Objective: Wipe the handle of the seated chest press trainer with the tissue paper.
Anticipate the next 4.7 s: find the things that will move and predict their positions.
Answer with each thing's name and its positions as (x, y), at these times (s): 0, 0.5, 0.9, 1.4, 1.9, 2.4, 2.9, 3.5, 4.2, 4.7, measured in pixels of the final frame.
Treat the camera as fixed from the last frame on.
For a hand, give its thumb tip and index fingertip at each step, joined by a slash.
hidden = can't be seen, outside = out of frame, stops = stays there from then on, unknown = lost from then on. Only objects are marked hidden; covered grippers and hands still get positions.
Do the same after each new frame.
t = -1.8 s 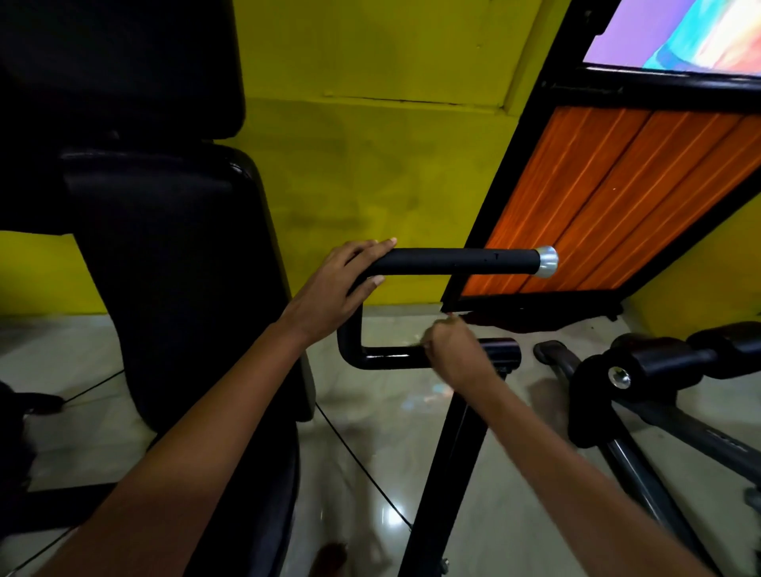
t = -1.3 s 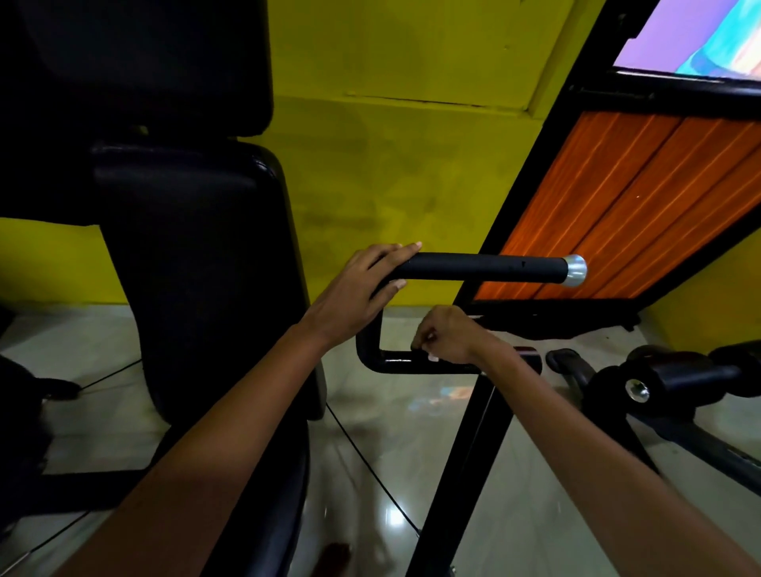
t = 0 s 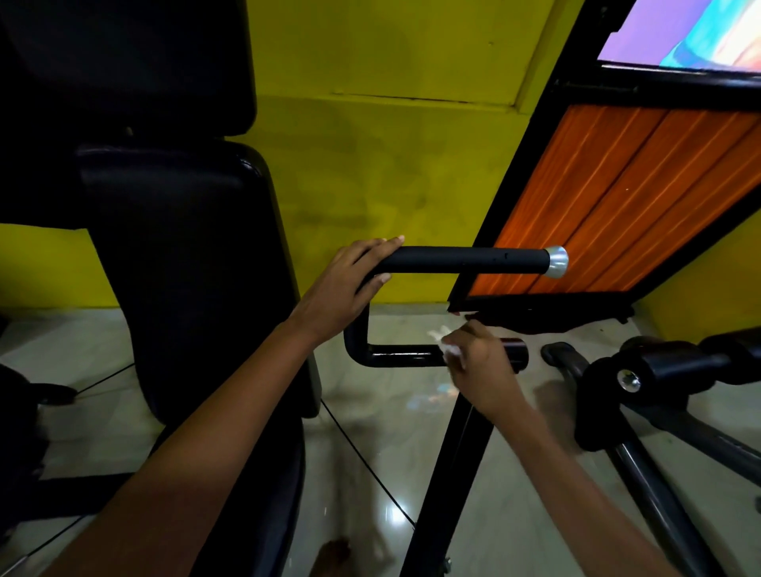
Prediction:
white tissue paper: (447, 345) (425, 356) (409, 364) (380, 366) (415, 377) (454, 297) (360, 260) (408, 247) (406, 261) (431, 253)
left hand: (387, 272)/(397, 234) (386, 272)/(396, 234) (386, 271)/(396, 234) (386, 272)/(396, 233) (385, 271)/(395, 232) (378, 290)/(366, 239) (371, 323)/(349, 272) (369, 326)/(348, 273) stops
right hand: (453, 362)/(444, 354) (444, 375)/(431, 362) (408, 365)/(413, 364) (398, 375)/(389, 364) (427, 380)/(417, 370) (446, 289)/(446, 277) (372, 254)/(353, 252) (416, 235)/(399, 237) (416, 251)/(401, 254) (425, 251)/(414, 240)

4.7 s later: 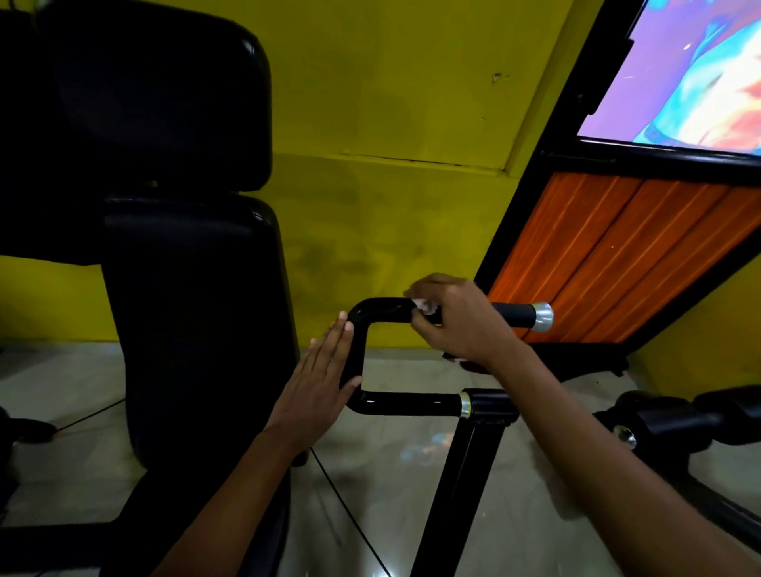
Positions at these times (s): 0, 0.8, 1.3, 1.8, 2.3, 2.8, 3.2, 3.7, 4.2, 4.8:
white tissue paper: (424, 306) (471, 305) (444, 299) (418, 294) (391, 288) (429, 294) (413, 291) (488, 293) (474, 293) (529, 301)
right hand: (418, 304)/(408, 293) (484, 305)/(457, 294) (474, 303)/(455, 291) (503, 311)/(494, 308) (392, 286)/(381, 289) (421, 295)/(413, 294) (408, 290)/(399, 293) (480, 297)/(467, 301) (468, 292)/(456, 291) (523, 295)/(511, 296)

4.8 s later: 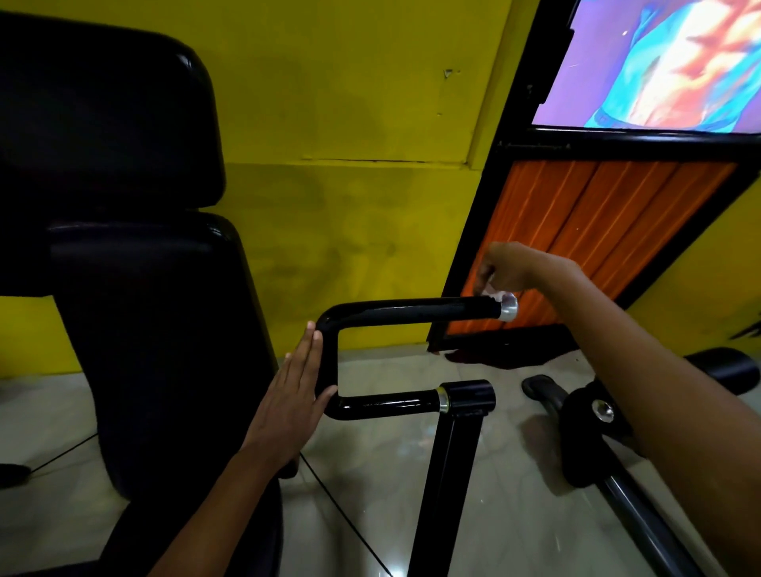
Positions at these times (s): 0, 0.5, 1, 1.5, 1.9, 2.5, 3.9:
white tissue paper: (493, 292) (316, 311) (374, 313) (404, 292) (436, 292) (445, 295) (307, 319)
left hand: (336, 385)/(314, 330) (334, 386)/(311, 329) (335, 384)/(314, 330) (335, 385)/(313, 331) (336, 386)/(315, 331) (337, 385)/(315, 331) (236, 303)/(225, 255)
right hand: (487, 286)/(477, 289) (323, 308)/(311, 308) (388, 324)/(373, 304) (416, 320)/(401, 299) (443, 325)/(429, 298) (459, 332)/(444, 306) (322, 332)/(310, 318)

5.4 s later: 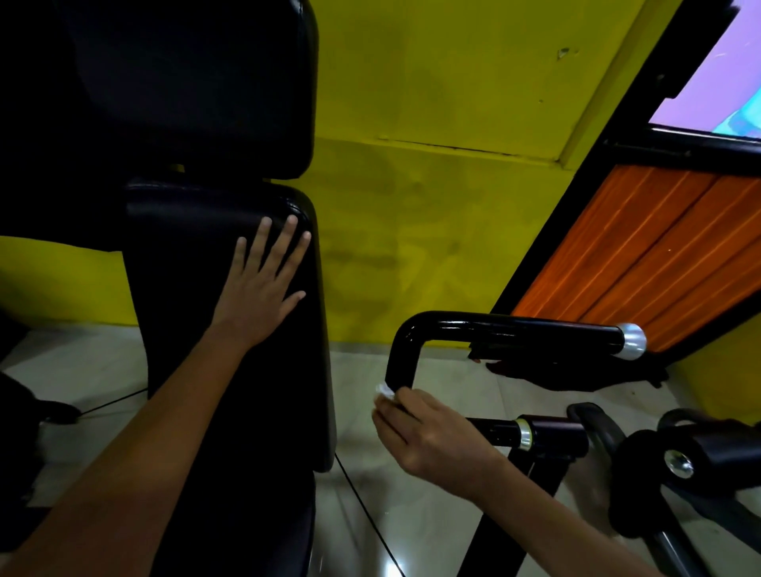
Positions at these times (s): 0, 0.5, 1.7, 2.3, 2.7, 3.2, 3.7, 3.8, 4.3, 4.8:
white tissue paper: (385, 391) (381, 419) (435, 371) (420, 357) (419, 359) (414, 374) (408, 412) (410, 411) (413, 397) (399, 369)
right hand: (393, 415)/(383, 407) (389, 436)/(385, 439) (436, 360)/(439, 360) (422, 356)/(418, 350) (422, 358)/(418, 352) (421, 371)/(416, 368) (415, 402)/(407, 402) (417, 392)/(408, 396) (422, 376)/(418, 373) (403, 367)/(400, 346)

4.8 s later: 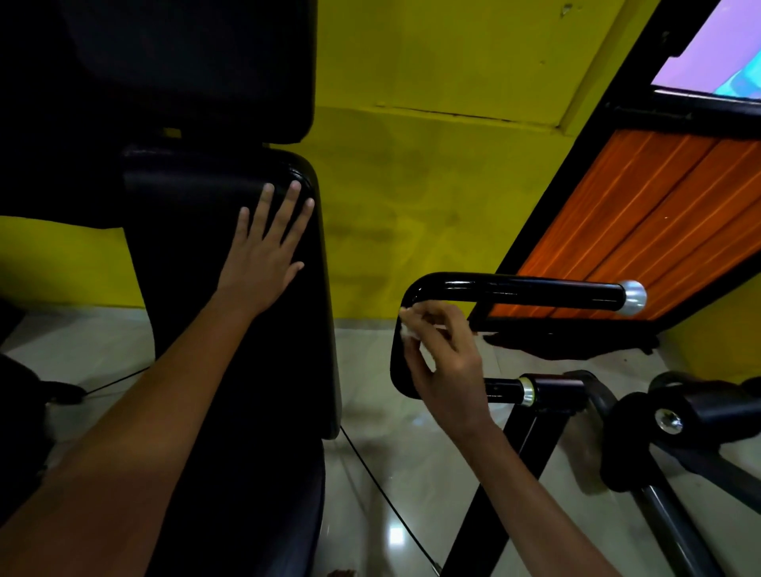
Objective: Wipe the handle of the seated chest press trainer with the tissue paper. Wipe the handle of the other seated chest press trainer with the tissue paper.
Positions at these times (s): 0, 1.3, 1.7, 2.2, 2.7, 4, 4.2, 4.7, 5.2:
white tissue paper: (408, 330) (424, 363) (404, 363) (424, 237) (493, 162) hidden hidden hidden hidden
left hand: (300, 265)/(305, 199) (299, 265)/(306, 200) (299, 267)/(305, 200) (312, 255)/(309, 202) (390, 174)/(367, 135) unknown
right hand: (412, 328)/(408, 307) (431, 360)/(428, 358) (408, 359)/(407, 355) (431, 237)/(421, 225) (512, 158)/(497, 157) unknown

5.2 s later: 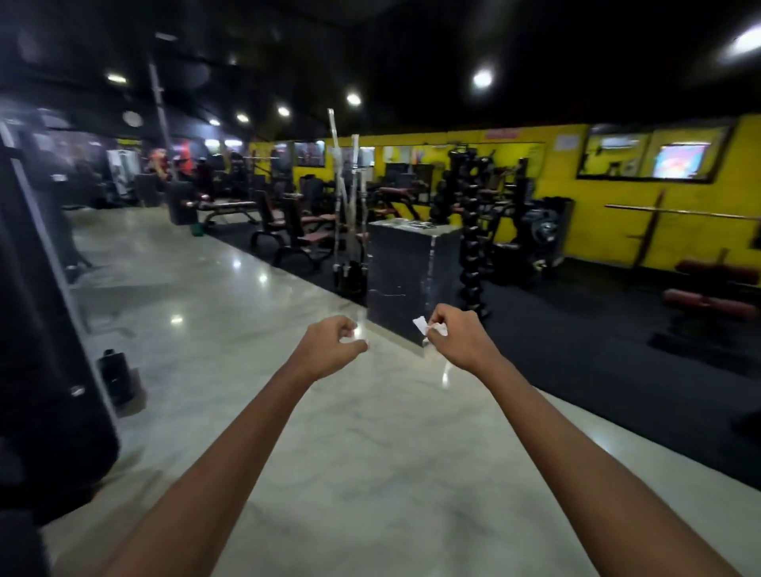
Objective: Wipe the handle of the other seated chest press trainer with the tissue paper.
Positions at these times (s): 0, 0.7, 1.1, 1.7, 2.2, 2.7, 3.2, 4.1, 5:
white tissue paper: (427, 327) (662, 336) outside hidden hidden hidden hidden hidden hidden
left hand: (368, 341)/(355, 328) (600, 324)/(593, 315) outside unknown
right hand: (431, 330)/(437, 332) (681, 342)/(682, 346) outside unknown

